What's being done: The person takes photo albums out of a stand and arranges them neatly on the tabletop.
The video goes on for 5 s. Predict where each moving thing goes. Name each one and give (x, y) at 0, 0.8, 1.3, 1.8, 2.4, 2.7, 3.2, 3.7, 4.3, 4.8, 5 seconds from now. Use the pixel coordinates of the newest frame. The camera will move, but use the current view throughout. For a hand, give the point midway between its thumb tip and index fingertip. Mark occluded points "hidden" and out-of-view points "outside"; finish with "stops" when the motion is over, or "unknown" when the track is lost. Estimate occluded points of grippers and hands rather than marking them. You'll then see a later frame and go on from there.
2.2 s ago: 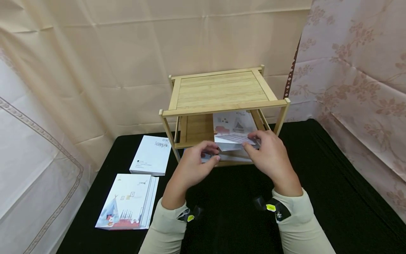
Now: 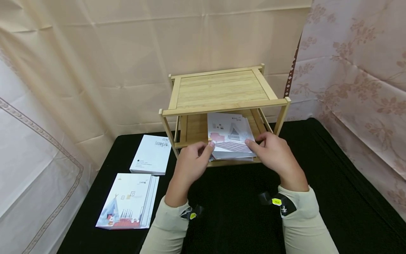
white album stack with tent and pink armchair cover: (230, 134) (230, 139) (226, 155) (215, 170) (200, 188) (191, 188) (179, 190) (178, 191) (176, 195) stops
left hand: (213, 147) (211, 154) (204, 175) (194, 191) (176, 208) (169, 208) (160, 202) (159, 201) (158, 200) (155, 202) (154, 201)
right hand: (252, 140) (248, 150) (244, 168) (232, 183) (216, 200) (208, 203) (196, 205) (194, 207) stops

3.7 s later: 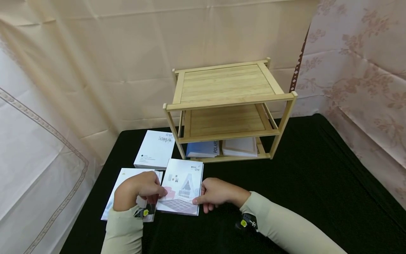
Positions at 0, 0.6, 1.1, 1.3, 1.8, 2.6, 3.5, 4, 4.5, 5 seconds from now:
left hand: (163, 196) (162, 195) (159, 197) (158, 196) (162, 182) (195, 157) (202, 147) (203, 152) stops
right hand: (198, 203) (198, 206) (198, 204) (198, 204) (200, 201) (209, 178) (215, 162) (215, 162) (217, 159) (219, 157)

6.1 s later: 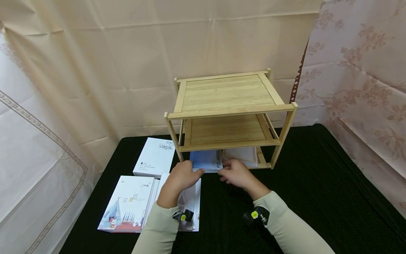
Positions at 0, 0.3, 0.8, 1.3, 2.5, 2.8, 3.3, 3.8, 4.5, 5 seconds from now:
blue Polaroid album stack: (206, 159) (206, 159) (206, 161) (207, 164) (211, 165) (213, 168) (218, 172) (222, 182) (225, 198) (224, 200)
left hand: (200, 171) (199, 167) (196, 167) (195, 170) (196, 162) (197, 163) (202, 171) (205, 176) (209, 192) (209, 196)
right hand: (220, 169) (222, 167) (223, 165) (220, 168) (222, 167) (225, 169) (231, 178) (236, 189) (239, 206) (237, 208)

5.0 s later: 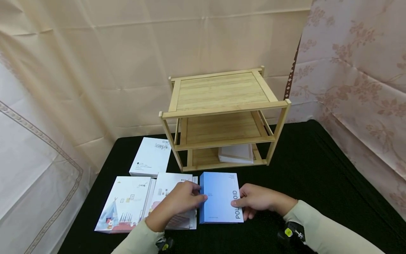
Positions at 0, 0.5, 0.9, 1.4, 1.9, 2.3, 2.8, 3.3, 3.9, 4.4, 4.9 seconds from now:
left hand: (206, 194) (205, 198) (204, 198) (205, 198) (204, 198) (207, 185) (218, 164) (222, 153) (223, 154) (228, 158) (227, 157)
right hand: (233, 205) (231, 206) (232, 206) (233, 207) (235, 206) (237, 203) (236, 182) (242, 163) (247, 155) stops

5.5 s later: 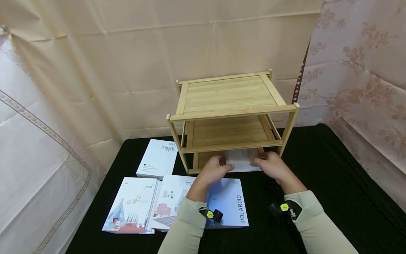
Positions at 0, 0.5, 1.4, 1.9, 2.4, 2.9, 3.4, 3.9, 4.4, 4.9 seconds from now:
white album stack with red Chinese characters: (243, 159) (243, 160) (245, 164) (250, 168) (258, 176) (265, 188) (269, 193) stops
left hand: (231, 160) (227, 160) (229, 166) (234, 172) (240, 178) (245, 176) (251, 180) (252, 192) (255, 193) (255, 196)
right hand: (256, 157) (256, 158) (260, 160) (266, 168) (275, 182) (282, 194) (285, 198) (287, 201) stops

